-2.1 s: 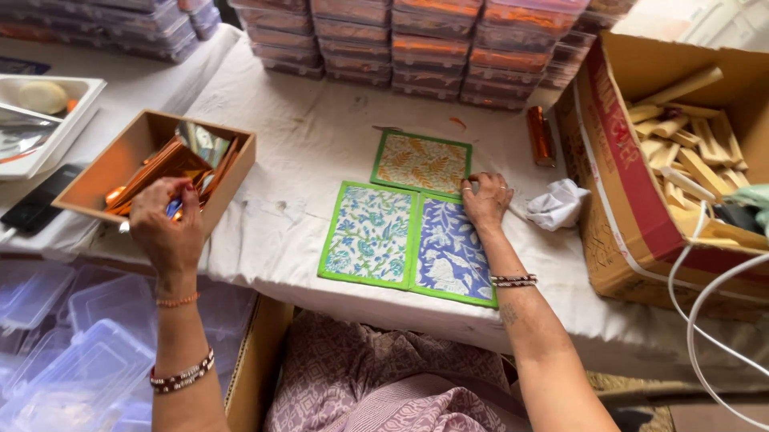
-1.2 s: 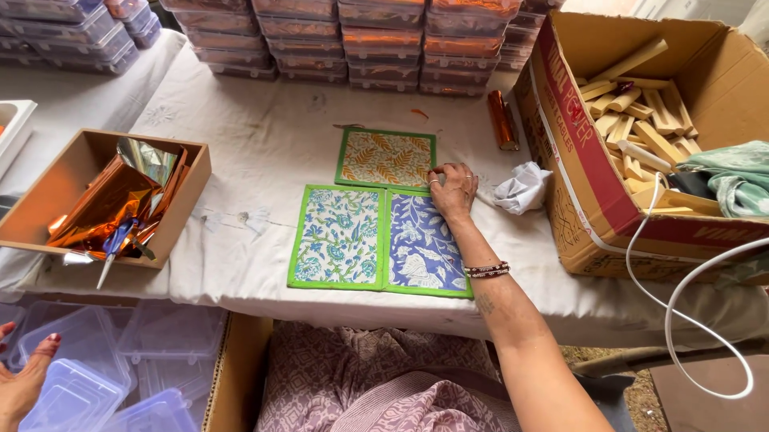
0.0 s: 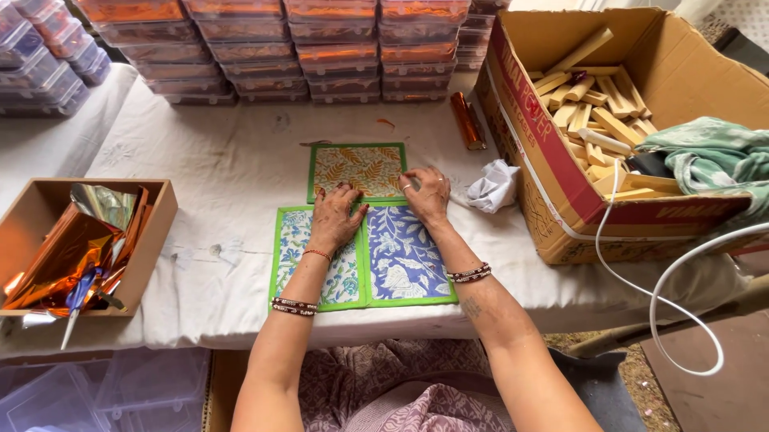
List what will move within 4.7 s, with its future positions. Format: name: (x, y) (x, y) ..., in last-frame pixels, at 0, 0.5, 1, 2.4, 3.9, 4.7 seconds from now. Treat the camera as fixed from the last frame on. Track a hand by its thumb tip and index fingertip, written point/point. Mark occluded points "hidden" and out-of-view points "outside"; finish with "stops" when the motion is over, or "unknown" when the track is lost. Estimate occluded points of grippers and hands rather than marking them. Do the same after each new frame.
right hand: (405, 178)/(408, 176) (491, 356)/(463, 329) outside (618, 108)/(646, 100) (571, 134)/(580, 116) (706, 118)/(696, 104)

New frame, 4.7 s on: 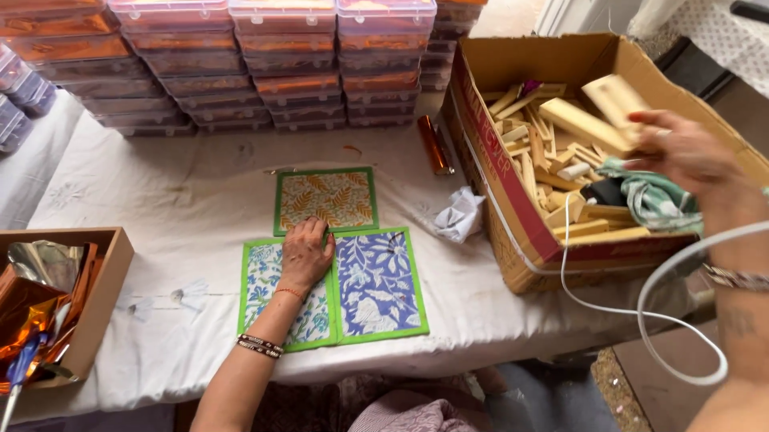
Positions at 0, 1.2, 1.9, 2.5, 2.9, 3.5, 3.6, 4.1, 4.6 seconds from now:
pair of pale wooden pieces: (601, 120) (709, 125) (488, 179) (338, 216) (345, 235) (344, 247) (344, 245) (322, 229) (326, 219)
crumpled white cloth: (458, 215) (458, 215) (458, 215) (458, 215) (458, 215) (460, 198) (463, 194) (316, 205) (346, 201)
left hand: (331, 237)/(325, 230) (331, 233)/(329, 229) (337, 231)/(333, 226) (303, 218)/(299, 195) (337, 224)/(328, 213) (333, 244)/(335, 221) (335, 250)/(336, 221) (322, 237)/(312, 220) (319, 225)/(309, 220)
right hand: (638, 137)/(629, 123) (695, 194)/(698, 171) unknown

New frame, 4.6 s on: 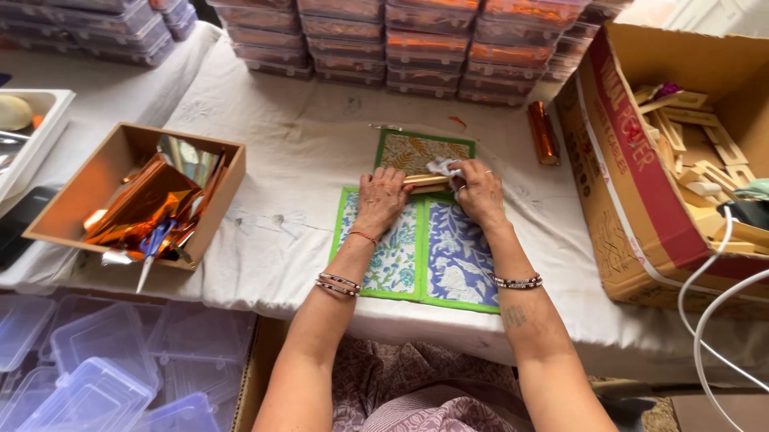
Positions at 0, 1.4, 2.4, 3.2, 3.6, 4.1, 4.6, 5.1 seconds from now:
crumpled white cloth: (447, 170) (463, 157) (409, 174) (421, 170) (445, 168) (450, 161) (445, 166) (405, 177)
right hand: (453, 180)/(450, 168) (468, 171)/(468, 152) (430, 178)/(427, 158) (441, 169)/(443, 151) (446, 181)/(444, 162) (457, 168)/(459, 152) (462, 176)/(457, 152) (413, 196)/(406, 169)

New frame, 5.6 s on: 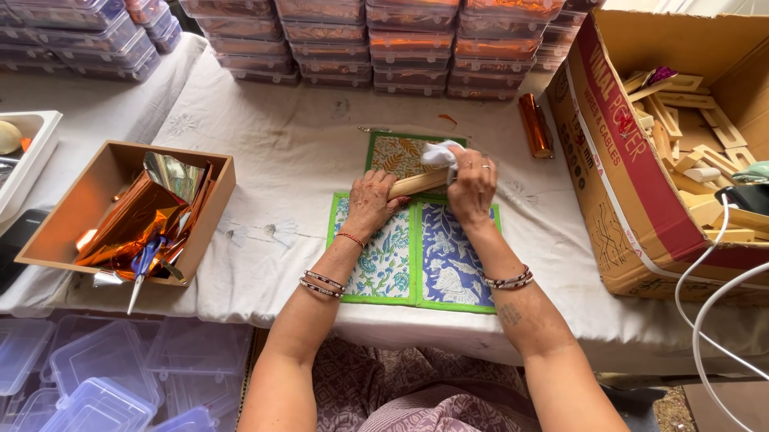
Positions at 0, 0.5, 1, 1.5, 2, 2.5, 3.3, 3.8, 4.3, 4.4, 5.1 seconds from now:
pair of pale wooden pieces: (415, 184) (410, 186) (420, 159) (421, 163) (389, 172) (402, 181) (406, 185) (412, 185) (417, 186) stops
crumpled white cloth: (442, 156) (427, 169) (442, 169) (441, 168) (413, 174) (429, 176) (412, 171) (430, 156) (438, 170) (451, 163) (505, 168)
left hand: (406, 202)/(396, 182) (405, 202)/(395, 183) (413, 187)/(402, 176) (414, 202)/(412, 173) (395, 167)/(379, 154) (393, 183)/(383, 172) (403, 195)/(395, 178) stops
right hand: (455, 171)/(451, 152) (440, 177)/(430, 162) (436, 168)/(441, 155) (416, 183)/(436, 161) (402, 195)/(416, 167) (427, 195)/(430, 166) (417, 181)/(418, 165) (445, 162)/(451, 155) (457, 184)/(442, 166) (467, 179)/(457, 161) (491, 171)/(505, 140)

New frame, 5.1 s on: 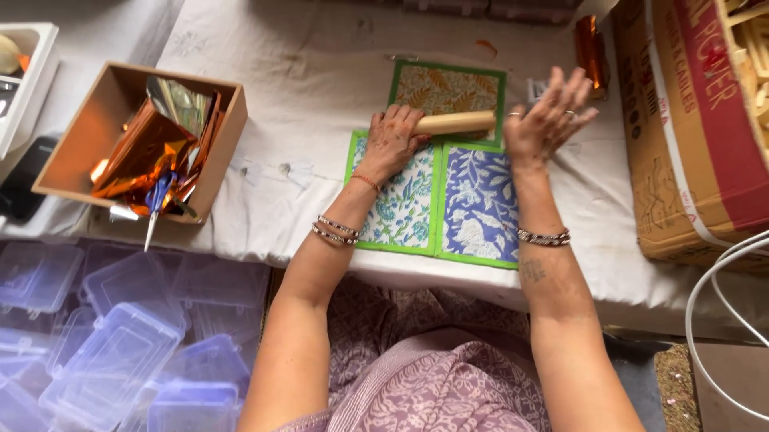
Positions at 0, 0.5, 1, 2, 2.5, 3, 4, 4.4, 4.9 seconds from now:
orange and silver foil sheet: hidden hidden hidden (129, 159) (132, 149) (140, 148) (138, 135) (115, 108) (71, 39)
left hand: (428, 138)/(422, 118) (428, 138)/(428, 110) (427, 136)/(423, 115) (263, 135)/(260, 134) (183, 164)/(176, 164) (176, 167)/(164, 171) (72, 105)/(78, 115) (2, 56)/(10, 67) outside
right hand: (529, 113)/(551, 76) (453, 136)/(445, 110) (454, 136)/(444, 113) (445, 134)/(448, 110) stops

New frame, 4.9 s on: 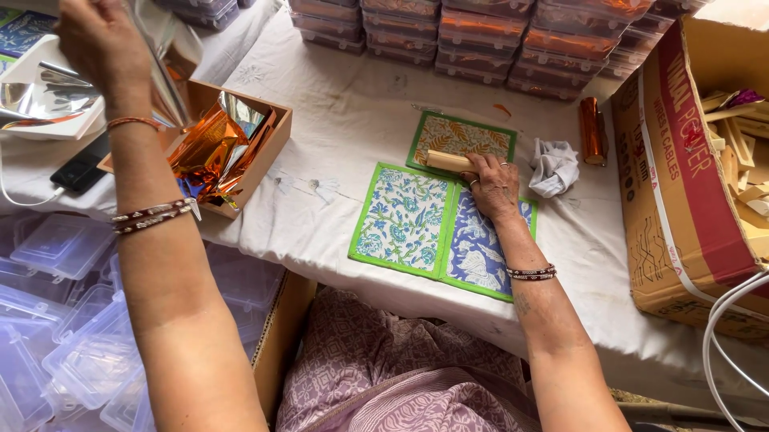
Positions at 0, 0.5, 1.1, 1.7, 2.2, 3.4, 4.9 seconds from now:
pair of pale wooden pieces: (458, 163) (459, 162) (493, 147) (496, 137) (497, 139) (490, 133) (453, 171)
orange and silver foil sheet: (168, 60) (332, 90) (429, 145) (460, 94) (418, 136) (452, 147) (449, 135)
left hand: outside/(104, 3) (398, 99)/(400, 98) (445, 175)/(446, 156) (429, 104)/(438, 101) (374, 133)/(374, 132) (443, 155)/(442, 145) (442, 180)/(444, 173)
right hand: (462, 174)/(468, 154) (463, 173)/(469, 154) (489, 159)/(502, 144) (494, 155)/(512, 142) (496, 155)/(513, 143) (492, 151)/(509, 135) (458, 175)/(455, 158)

